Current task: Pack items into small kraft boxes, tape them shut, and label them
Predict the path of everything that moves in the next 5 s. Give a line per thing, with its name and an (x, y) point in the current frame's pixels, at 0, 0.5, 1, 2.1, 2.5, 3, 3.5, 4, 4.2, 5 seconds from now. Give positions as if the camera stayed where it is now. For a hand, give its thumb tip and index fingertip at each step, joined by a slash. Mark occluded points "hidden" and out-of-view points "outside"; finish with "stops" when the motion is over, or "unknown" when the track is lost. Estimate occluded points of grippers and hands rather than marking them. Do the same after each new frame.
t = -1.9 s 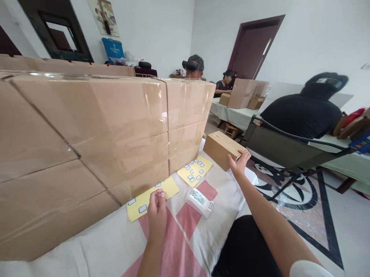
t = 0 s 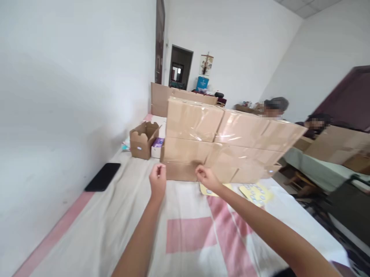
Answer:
small kraft box with notched flaps: (144, 140) (144, 140) (144, 140) (224, 233) (219, 222) (229, 227) stops
pink wet wipes pack: (126, 145) (124, 143) (123, 142) hidden hidden hidden hidden (217, 183) (228, 179) (286, 240)
right hand: (197, 174)/(196, 176) (147, 154)/(152, 149) (144, 154)/(148, 148) (211, 275)/(215, 275) outside/(210, 272) outside outside outside outside outside

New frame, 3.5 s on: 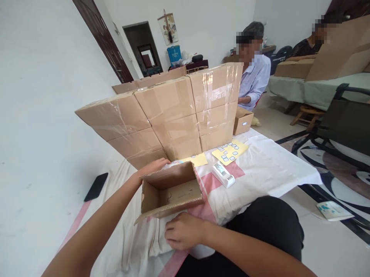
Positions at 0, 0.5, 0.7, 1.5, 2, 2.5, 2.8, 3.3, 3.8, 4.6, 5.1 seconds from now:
pink wet wipes pack: hidden (152, 162) (144, 158) (176, 193) (185, 189) (183, 191) (182, 190) stops
left hand: (167, 171)/(171, 167) (147, 170)/(150, 159) (133, 167)/(135, 153) (153, 200)/(164, 182) (172, 196)/(177, 181) (177, 197)/(179, 184) (175, 198)/(179, 182) (172, 197)/(174, 184) unknown
right hand: (167, 244)/(173, 239) (168, 240)/(173, 236) (169, 238)/(173, 235) (169, 238)/(174, 235) (168, 239)/(172, 236) (168, 240)/(172, 238) (168, 240)/(172, 238) (167, 240)/(172, 239) (166, 242)/(167, 243) (166, 246)/(163, 241) (167, 253)/(163, 245)

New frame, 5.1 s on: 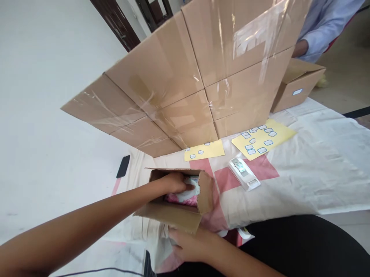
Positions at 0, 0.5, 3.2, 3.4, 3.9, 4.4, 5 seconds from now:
small kraft box with notched flaps: (176, 196) (175, 192) (170, 176) stops
pink wet wipes pack: (185, 191) (170, 171) stops
left hand: (191, 188)/(182, 190) (145, 178)/(149, 180) unknown
right hand: (171, 246)/(169, 236) outside (243, 157)/(241, 150) (243, 157)/(241, 151) (248, 157)/(250, 151) (245, 159)/(243, 165) (243, 163)/(248, 165)

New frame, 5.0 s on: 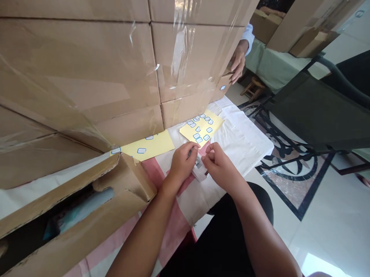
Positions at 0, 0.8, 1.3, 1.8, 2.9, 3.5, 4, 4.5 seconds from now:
right hand: (203, 155)/(207, 155) (213, 172)/(218, 170) (220, 178)/(224, 175) (219, 179)/(210, 172) (219, 179)/(206, 173) (218, 179)/(215, 178) (219, 178)/(216, 177) (215, 178)/(219, 178)

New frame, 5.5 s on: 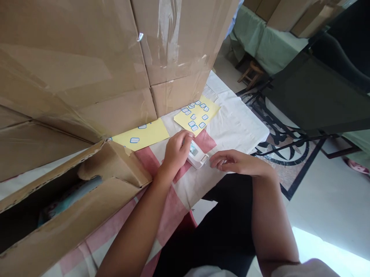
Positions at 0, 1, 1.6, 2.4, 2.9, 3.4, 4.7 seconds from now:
small kraft box with notched flaps: (75, 204) (75, 204) (75, 204) (75, 204) (75, 204) (75, 204) (90, 196)
strip of clear tape: hidden (206, 161) (207, 164) (207, 163) (210, 165) (218, 160) hidden
left hand: (191, 133)/(196, 139) (192, 134)/(196, 139) (192, 134)/(195, 142) (192, 134)/(196, 139) (190, 134)/(196, 137) (231, 166)/(224, 143) unknown
right hand: (218, 170)/(210, 165) (204, 169)/(212, 173) (213, 171)/(222, 172) (205, 168)/(217, 171) (209, 172)/(220, 176) (210, 195)/(222, 189) (36, 257)/(14, 208)

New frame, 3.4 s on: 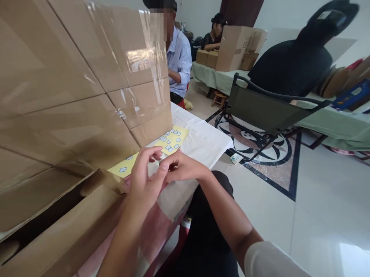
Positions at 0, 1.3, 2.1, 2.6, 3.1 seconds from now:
small kraft box with notched flaps: (66, 227) (80, 223) (83, 223) (85, 220) (83, 219)
strip of clear tape: (162, 161) outside (23, 255) (25, 248) hidden
left hand: (166, 162)/(163, 151) outside (15, 264)/(20, 266) (19, 257)/(2, 240) (23, 244)/(17, 227)
right hand: (160, 183)/(172, 180) (49, 248)/(40, 218) (65, 242)/(57, 214) unknown

